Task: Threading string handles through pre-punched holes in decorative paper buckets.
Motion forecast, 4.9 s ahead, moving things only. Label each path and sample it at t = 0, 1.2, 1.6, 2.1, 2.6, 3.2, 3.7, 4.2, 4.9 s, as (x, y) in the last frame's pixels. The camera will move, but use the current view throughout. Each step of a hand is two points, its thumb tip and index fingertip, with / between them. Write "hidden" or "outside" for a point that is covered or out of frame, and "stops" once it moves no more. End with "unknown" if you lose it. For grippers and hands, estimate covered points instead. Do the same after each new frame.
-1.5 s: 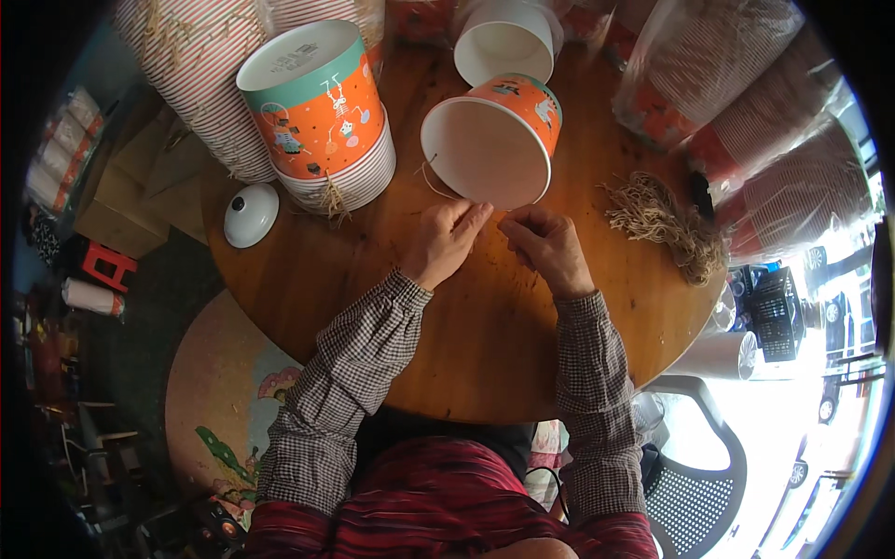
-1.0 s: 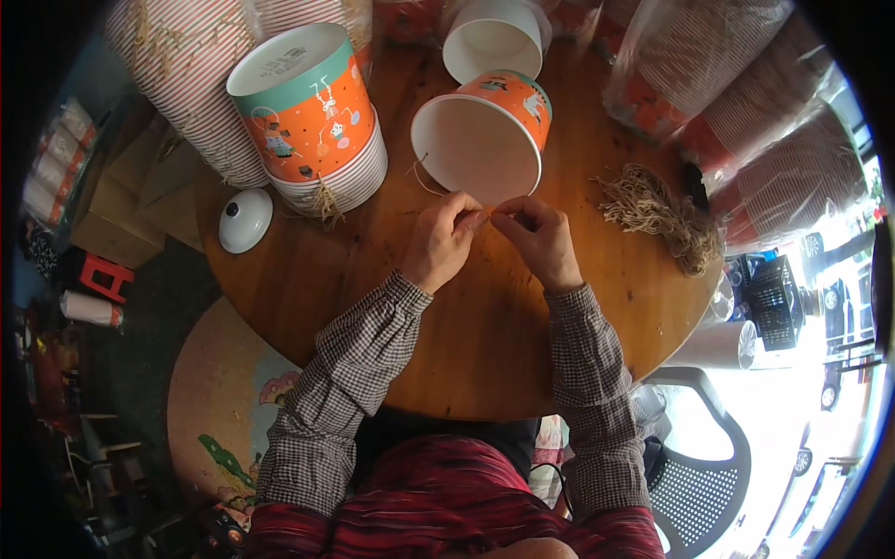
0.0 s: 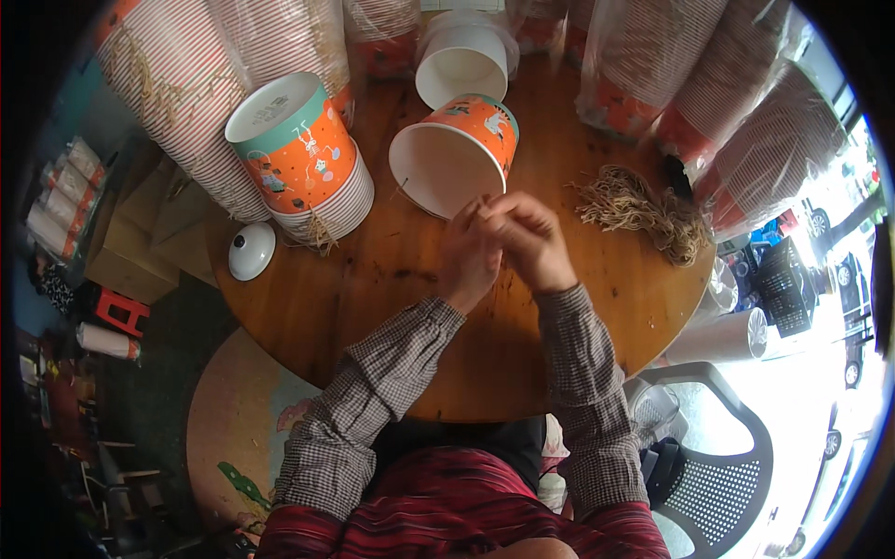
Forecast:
orange printed paper bucket: (456, 154) (510, 153) (495, 131) (511, 145) (517, 166) (489, 166) (478, 166) (492, 158) (482, 149)
piece of twine: (445, 215) (507, 137) (451, 171) (442, 223) (476, 233) (561, 146) (523, 154) (532, 201) (569, 170)
left hand: (508, 239)/(503, 212) (499, 240)/(504, 229) (488, 228)/(474, 193) (538, 228)/(516, 178) (561, 220)/(554, 201) (490, 223)/(483, 219) (475, 208)/(471, 206) (466, 214)/(460, 209) (433, 197)/(431, 190)
right hand: (497, 222)/(491, 217) (551, 183)/(544, 183) (465, 240)/(460, 239) (397, 350)/(390, 345) (387, 389)/(374, 386) (673, 198)/(666, 188) (555, 188)/(550, 185) (559, 178)/(560, 176) (633, 183)/(627, 184)

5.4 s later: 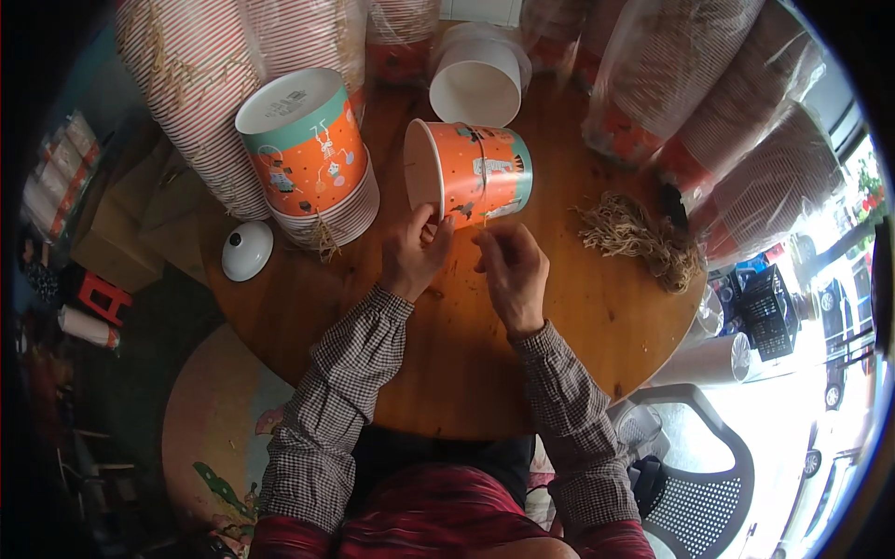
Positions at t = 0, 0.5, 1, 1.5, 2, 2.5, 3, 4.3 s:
orange printed paper bucket: (466, 172) (480, 180) (483, 180) (489, 181) (466, 186) (432, 190) (448, 217) (429, 192)
piece of twine: (484, 170) (503, 182) (509, 183) (520, 180) (507, 174) (452, 148) (454, 177) (424, 219)
left hand: (451, 219)/(443, 221) (466, 233)/(456, 237) (475, 238)/(471, 223) (478, 247)/(485, 225) (480, 241)/(483, 242) (477, 239)/(473, 231) (507, 287)/(508, 270) (490, 272)/(493, 253)
right hand: (489, 233)/(489, 236) (483, 235)/(490, 233) (484, 235)/(491, 236) (491, 235)/(498, 236) (494, 243)/(493, 240) (496, 242)/(496, 233) (510, 235)/(519, 219) (488, 253)/(490, 252)

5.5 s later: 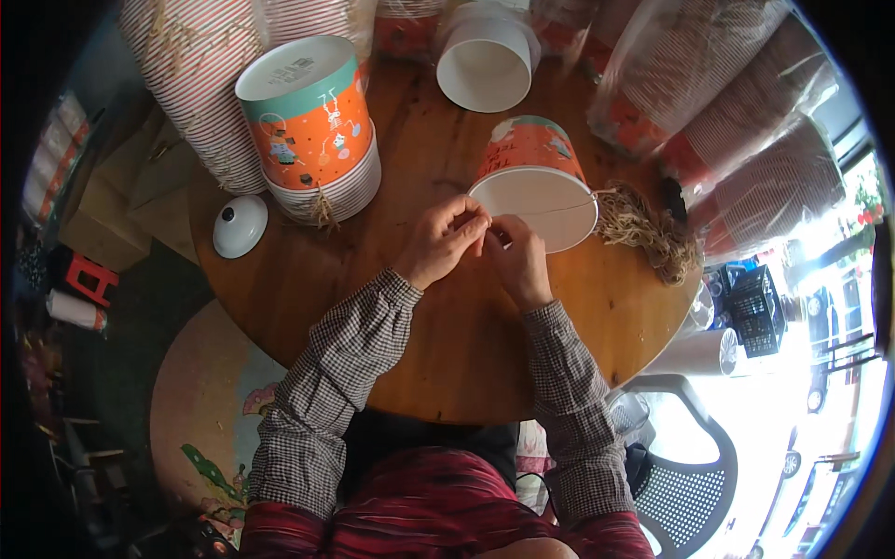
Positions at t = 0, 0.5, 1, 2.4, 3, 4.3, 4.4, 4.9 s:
orange printed paper bucket: (533, 182) (558, 191) (510, 178) (537, 199) (529, 197) (516, 182) (514, 182) (539, 202)
piece of twine: (548, 212) (563, 225) (556, 208) (527, 230) (564, 233) (545, 188) (543, 187) (513, 231)
left hand: (486, 220)/(488, 223) (486, 221)/(489, 221) (479, 212)/(483, 213) (491, 230)/(491, 230) (482, 217)/(485, 216) (503, 235)/(503, 240) stops
right hand: (486, 233)/(489, 227) (528, 217)/(523, 211) (517, 237)/(520, 226) (562, 221)/(546, 236) (500, 245)/(500, 240) (530, 221)/(525, 225) (531, 221)/(524, 219) (533, 224)/(520, 215)

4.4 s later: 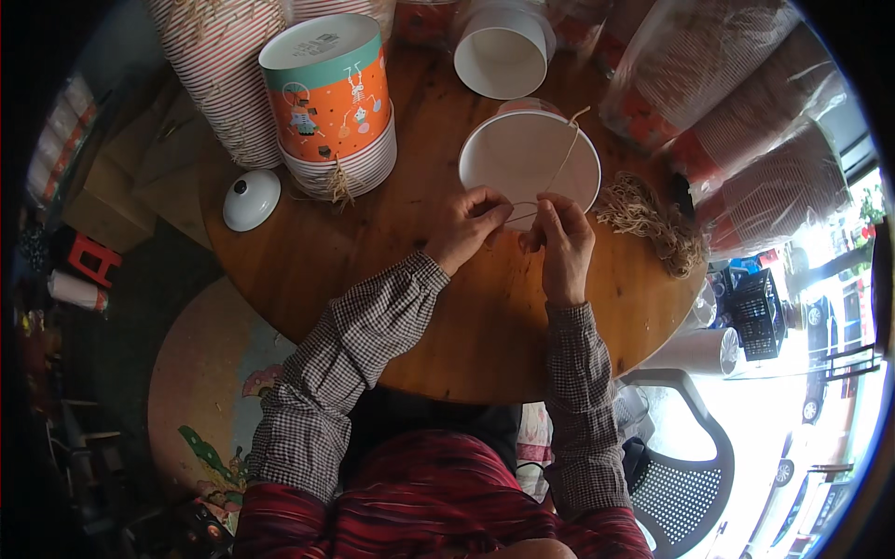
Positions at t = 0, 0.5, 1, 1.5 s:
orange printed paper bucket: (530, 164) (553, 185) (565, 193) (555, 189)
piece of twine: (558, 170) (527, 212) (600, 248) (513, 221)
right hand: (545, 202)/(538, 200) (548, 205)/(534, 197) (534, 208)/(536, 213) (528, 216)/(531, 205)

